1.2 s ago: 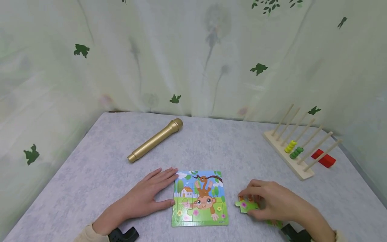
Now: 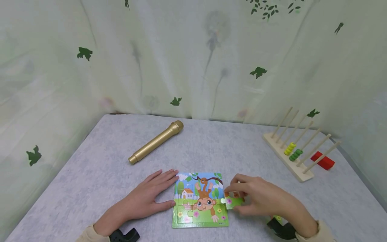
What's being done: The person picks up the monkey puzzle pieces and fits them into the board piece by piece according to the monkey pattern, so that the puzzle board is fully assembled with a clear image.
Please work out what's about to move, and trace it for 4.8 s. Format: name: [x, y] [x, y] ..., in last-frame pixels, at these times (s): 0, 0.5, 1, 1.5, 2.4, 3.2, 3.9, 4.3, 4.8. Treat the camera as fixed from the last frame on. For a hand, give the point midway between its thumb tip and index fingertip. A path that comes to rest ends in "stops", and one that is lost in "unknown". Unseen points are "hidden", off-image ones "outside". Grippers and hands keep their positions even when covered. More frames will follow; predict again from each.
green puzzle piece with pink flower: [233, 201] [227, 199] [215, 205] [206, 209] [200, 213] stops
right hand: [223, 201] [218, 199] [205, 204] [198, 209] [192, 214] [191, 215] [191, 214] [192, 215] [198, 215]

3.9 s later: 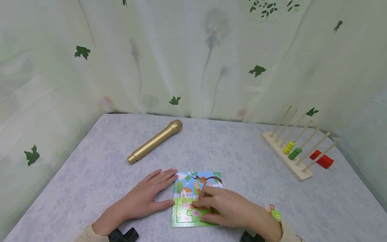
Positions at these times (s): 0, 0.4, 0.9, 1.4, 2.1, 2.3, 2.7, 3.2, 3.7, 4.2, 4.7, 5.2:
right hand: [190, 213] [191, 214] [197, 214] [208, 212] [229, 206] [236, 203] [242, 201] [252, 201] [259, 204] [261, 209] stops

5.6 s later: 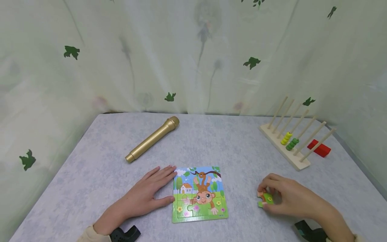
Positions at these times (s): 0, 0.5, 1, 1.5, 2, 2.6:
green puzzle piece with monkey ear and yellow flower: [265, 200] [255, 194] [239, 190] [227, 195] [218, 202] [217, 205]
right hand: [253, 201] [245, 196] [230, 191] [217, 198] [209, 205] [207, 207]

